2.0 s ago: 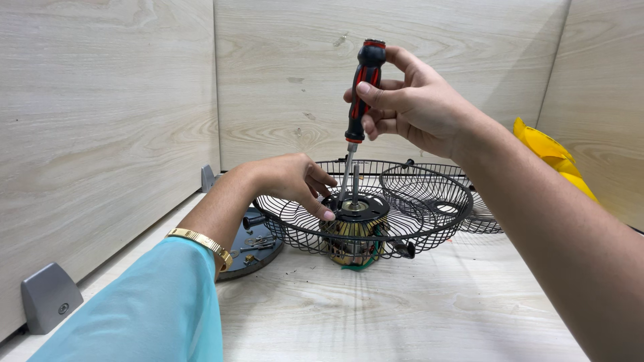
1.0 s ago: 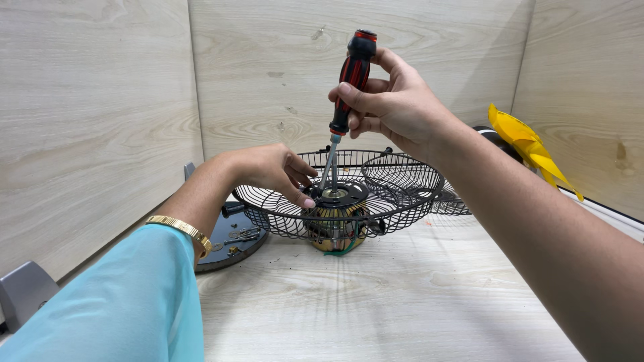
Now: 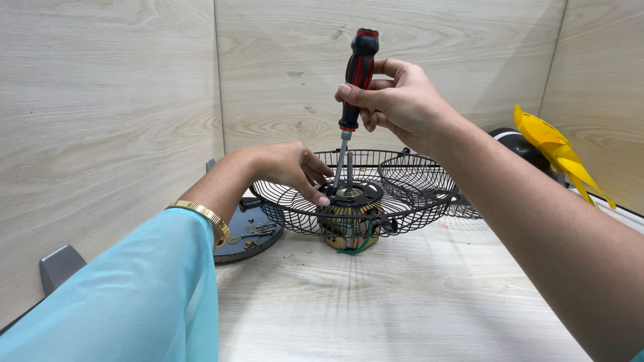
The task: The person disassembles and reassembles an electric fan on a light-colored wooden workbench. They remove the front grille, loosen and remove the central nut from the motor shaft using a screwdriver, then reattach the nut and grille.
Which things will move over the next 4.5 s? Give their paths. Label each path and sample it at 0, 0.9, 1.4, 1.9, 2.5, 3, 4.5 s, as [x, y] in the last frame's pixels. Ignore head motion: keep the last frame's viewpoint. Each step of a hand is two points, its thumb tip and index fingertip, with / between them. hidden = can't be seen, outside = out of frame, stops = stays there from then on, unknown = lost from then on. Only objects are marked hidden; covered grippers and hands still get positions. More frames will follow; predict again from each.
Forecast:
right hand: [345, 90]/[352, 74] [343, 93]/[351, 68] [351, 89]/[359, 60] [349, 89]/[349, 63] [345, 91]/[345, 72] [352, 92]/[355, 68] [349, 92]/[353, 80]

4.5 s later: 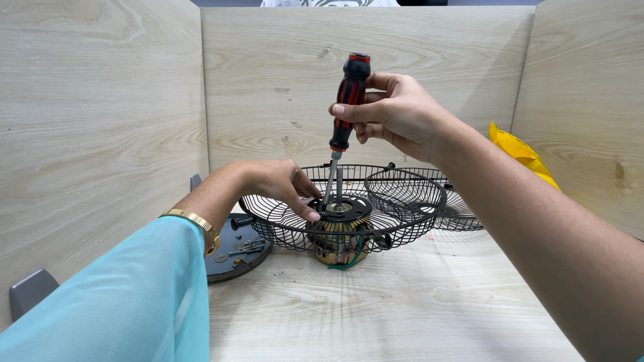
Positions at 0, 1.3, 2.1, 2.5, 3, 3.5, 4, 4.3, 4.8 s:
right hand: [338, 110]/[342, 99] [338, 114]/[337, 89] [334, 119]/[337, 103] [333, 109]/[336, 88] [339, 109]/[347, 81] [334, 113]/[337, 96] [328, 115]/[337, 109] [333, 114]/[343, 88] [339, 115]/[345, 91]

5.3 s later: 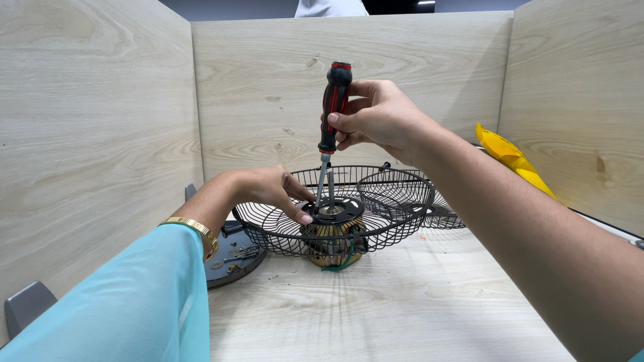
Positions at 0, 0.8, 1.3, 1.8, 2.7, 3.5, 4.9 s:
red and black screwdriver: [331, 123] [325, 122] [320, 121] [320, 121] [322, 121] [318, 121] [324, 121]
right hand: [329, 119]/[329, 103] [325, 119]/[328, 94] [317, 122]/[321, 109] [318, 119]/[319, 106] [317, 118]/[322, 99] [308, 120]/[310, 112] [310, 118]/[317, 115]

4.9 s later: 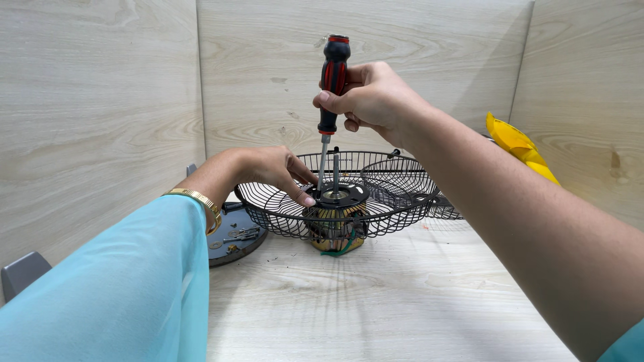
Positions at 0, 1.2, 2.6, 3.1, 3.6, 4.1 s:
red and black screwdriver: [330, 102] [316, 101] [326, 100] [328, 100] [316, 100] [317, 100]
right hand: [316, 98]/[323, 96] [311, 100]/[319, 89] [317, 88]/[328, 81] [318, 90]/[343, 79] [307, 96]/[317, 78] [307, 100]/[321, 92]

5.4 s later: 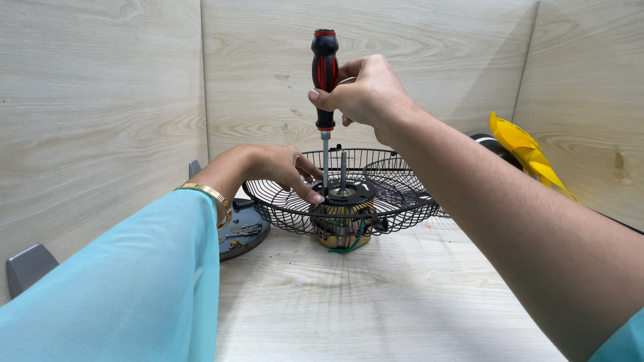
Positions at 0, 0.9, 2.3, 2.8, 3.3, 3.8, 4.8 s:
right hand: [311, 98]/[329, 90] [325, 93]/[333, 73] [328, 93]/[331, 76] [328, 98]/[341, 80] [319, 93]/[321, 72] [320, 96]/[337, 73] [325, 94]/[342, 83]

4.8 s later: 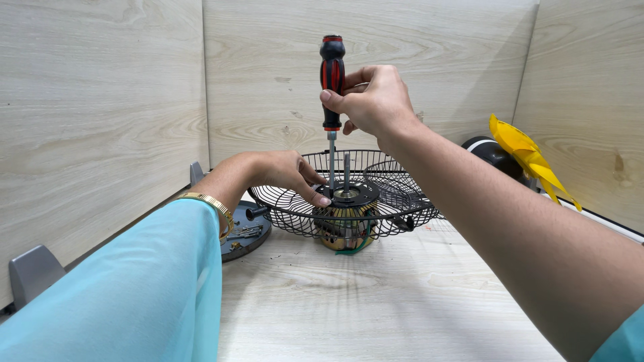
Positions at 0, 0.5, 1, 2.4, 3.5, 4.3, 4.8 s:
red and black screwdriver: [332, 101] [331, 99] [347, 102] [329, 99] stops
right hand: [326, 96]/[343, 86] [321, 100]/[326, 82] [335, 94]/[351, 68] [318, 96]/[332, 82] [328, 95]/[320, 96] [324, 95]/[318, 90] [327, 99]/[326, 81]

